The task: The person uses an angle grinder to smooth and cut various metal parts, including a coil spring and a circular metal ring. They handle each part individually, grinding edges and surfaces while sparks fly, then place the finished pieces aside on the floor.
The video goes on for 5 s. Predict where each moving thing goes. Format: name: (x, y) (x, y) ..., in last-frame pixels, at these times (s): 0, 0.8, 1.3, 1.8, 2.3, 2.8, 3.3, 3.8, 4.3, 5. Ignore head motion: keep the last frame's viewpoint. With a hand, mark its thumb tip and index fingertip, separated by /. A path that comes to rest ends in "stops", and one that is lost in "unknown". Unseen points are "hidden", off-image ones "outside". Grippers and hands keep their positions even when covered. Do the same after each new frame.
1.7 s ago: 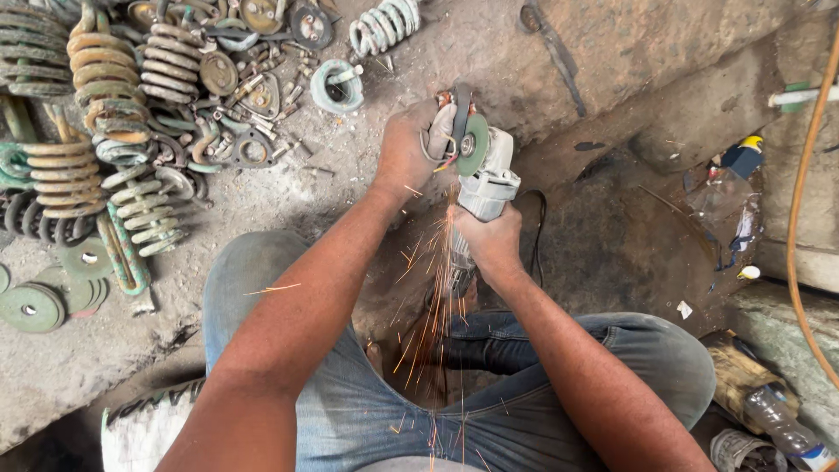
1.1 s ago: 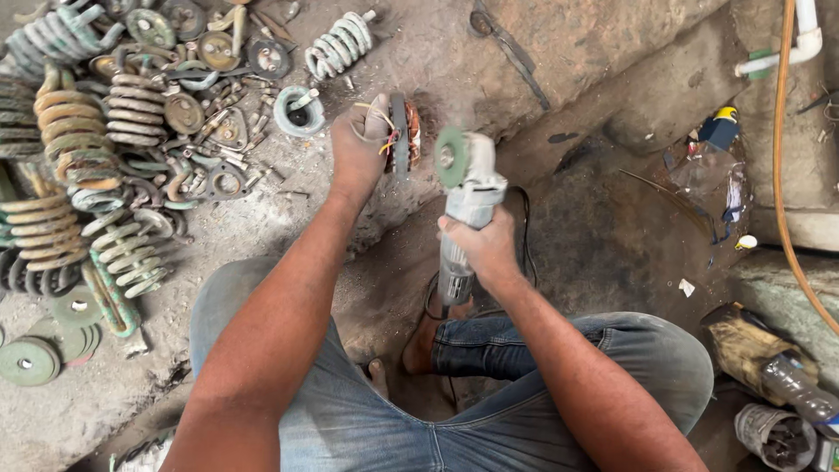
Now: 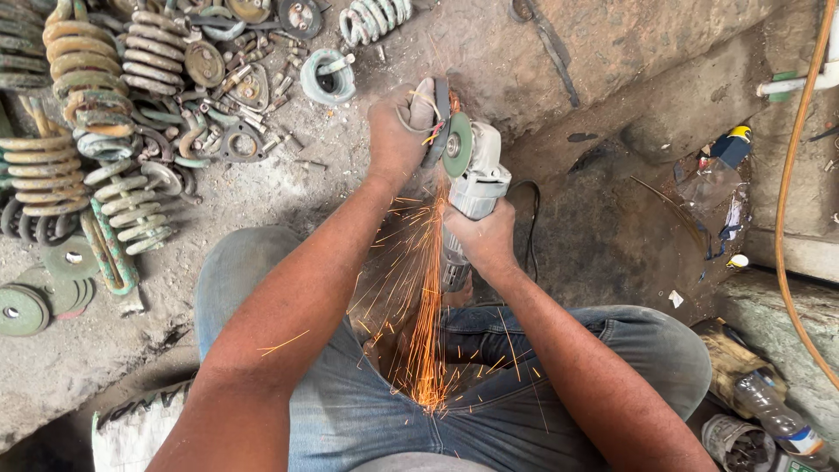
angle grinder with green disc: (475, 197) (489, 195) (470, 209) (473, 195) (469, 205) (494, 193) (469, 204) (474, 187) (471, 182) (493, 191)
motor stator with copper windings: (439, 118) (432, 122) (429, 124) (441, 131) (439, 130) (430, 121) (424, 113) (441, 122) (436, 110) (422, 94)
left hand: (430, 82)/(428, 111) (421, 71)/(422, 99) (416, 72)/(416, 105) (425, 78)/(421, 106) (426, 70)/(422, 103) (423, 59)/(417, 101) (407, 54)/(410, 90) (421, 58)/(426, 87) (420, 46)/(429, 79) (410, 40)/(405, 74)
right hand: (446, 209)/(456, 195) (459, 206)/(468, 192) (447, 223)/(464, 205) (444, 212)/(455, 201) (436, 213)/(451, 202) (467, 200)/(476, 184) (447, 220)/(464, 198) (447, 205)/(459, 194) (442, 193)/(457, 178) (467, 205)/(474, 187)

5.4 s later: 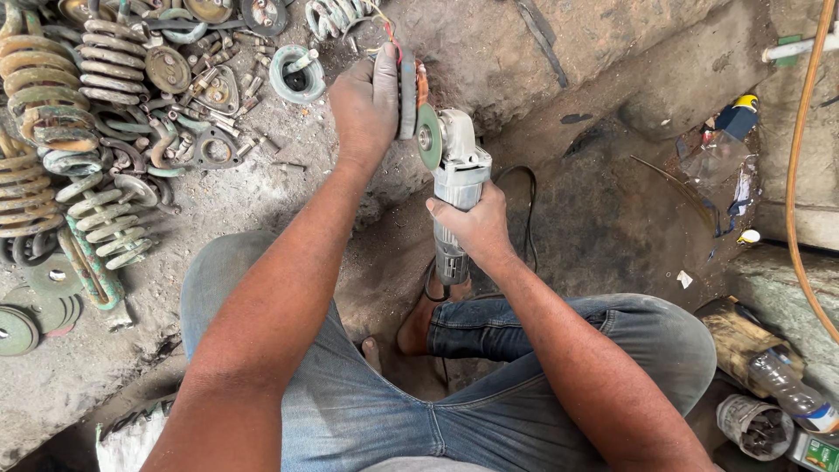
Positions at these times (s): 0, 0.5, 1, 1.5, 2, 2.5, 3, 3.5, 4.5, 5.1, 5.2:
angle grinder with green disc: (458, 190) (455, 180) (453, 181) (451, 183) (477, 173) (468, 202) (453, 205) (458, 187) (457, 174) (473, 184) (470, 186)
motor stator with copper windings: (408, 94) (411, 94) (414, 96) (413, 95) (392, 94) (386, 103) (400, 102) (416, 97) (414, 100) (403, 103) (403, 109)
left hand: (392, 39)/(388, 77) (394, 45)/(396, 75) (396, 41)/(396, 75) (396, 41)/(399, 72) (377, 34)/(387, 71) (363, 35)/(381, 86) (378, 43)/(393, 83) (392, 44)/(396, 85) (394, 41)/(393, 81) (385, 40)/(399, 79) (385, 48)/(401, 83)
right hand: (433, 205)/(449, 185) (426, 198)/(442, 185) (420, 194)/(435, 182) (418, 196)/(432, 184) (446, 184)/(455, 165) (445, 216)/(457, 200) (431, 221)/(449, 197) (432, 205)/(446, 191) (428, 188)/(437, 176) (447, 197)/(456, 184) (444, 200)/(453, 186)

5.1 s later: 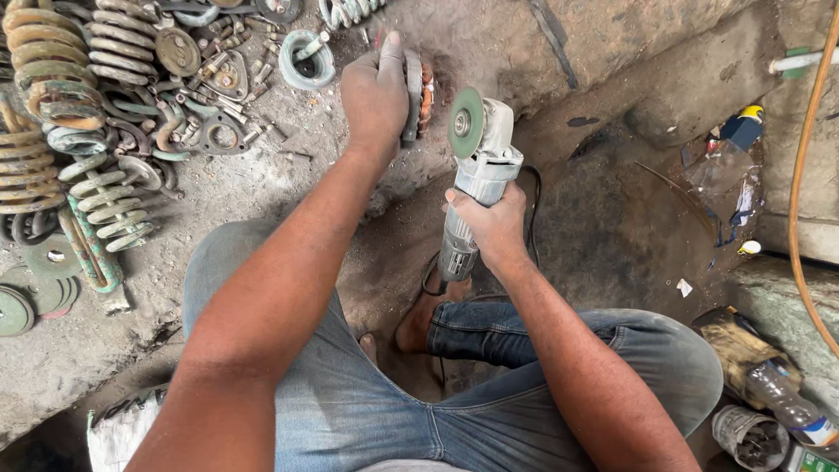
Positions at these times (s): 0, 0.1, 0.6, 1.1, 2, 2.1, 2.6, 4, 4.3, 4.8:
angle grinder with green disc: (480, 181) (476, 183) (466, 188) (465, 182) (496, 172) (493, 175) (470, 185) (476, 192) (462, 194) (465, 182)
motor stator with copper windings: (413, 97) (412, 103) (424, 105) (428, 104) (433, 83) (435, 84) (432, 98) (416, 100) (420, 97) (430, 98)
left hand: (397, 32)/(410, 73) (397, 41)/(411, 77) (405, 53)/(416, 81) (409, 56)/(418, 80) (433, 50)/(419, 72) (430, 51)/(423, 73) (423, 56)/(416, 88) (399, 42)/(407, 81) (401, 43)/(407, 79) (415, 51)/(413, 86)
right hand: (453, 194)/(463, 180) (450, 196)/(459, 183) (441, 202)/(453, 188) (435, 192)/(446, 182) (469, 183)/(478, 168) (467, 185)/(476, 169) (447, 196)/(457, 182) (450, 203)/(459, 189) (438, 208)/(453, 191) (436, 196)/(448, 187)

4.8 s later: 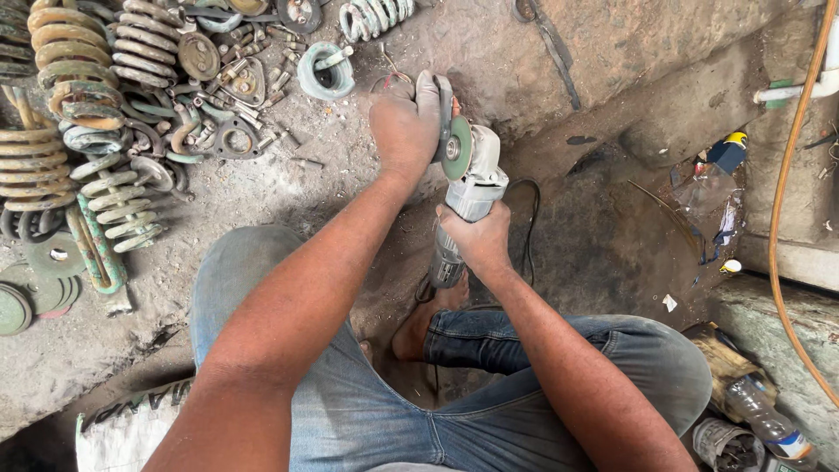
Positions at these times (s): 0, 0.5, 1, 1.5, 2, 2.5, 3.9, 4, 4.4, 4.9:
angle grinder with green disc: (471, 197) (463, 202) (481, 195) (468, 208) (465, 204) (469, 200) (542, 152) (540, 151) (487, 120) (193, 37)
motor stator with copper windings: (442, 115) (440, 114) (423, 101) (418, 112) (429, 112) (437, 111) (408, 108) stops
left hand: (429, 70)/(425, 102) (425, 66)/(423, 103) (416, 49)/(433, 89) (410, 53)/(411, 94) (418, 58)/(416, 90) (421, 58)/(424, 92) (458, 259)/(498, 192) (449, 259)/(492, 191) (452, 227)/(401, 120) (261, 157)/(173, 97)
right hand: (441, 209)/(453, 200) (435, 214)/(447, 205) (454, 207)/(464, 194) (444, 221)/(456, 204) (442, 218)/(456, 205) (441, 214)/(453, 202) (512, 160)/(509, 155) (511, 153)/(508, 145) (446, 151)/(451, 107) (550, 112)/(558, 87)

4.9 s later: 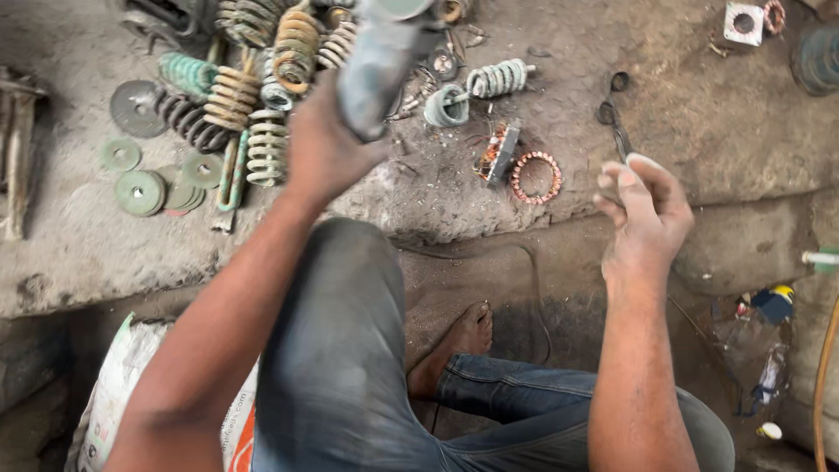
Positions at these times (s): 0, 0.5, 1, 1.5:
angle grinder with green disc: (384, 52) (369, 163) (353, 170) (337, 177)
copper winding ring: (536, 177) (536, 177) (536, 177) (652, 124)
left hand: (387, 144)/(351, 86) (352, 227)/(323, 183) (345, 222)/(316, 184) (341, 229)/(305, 194)
right hand: (617, 175)/(627, 159) (584, 226)/(601, 211) (507, 208)/(557, 148) (636, 143)/(664, 99)

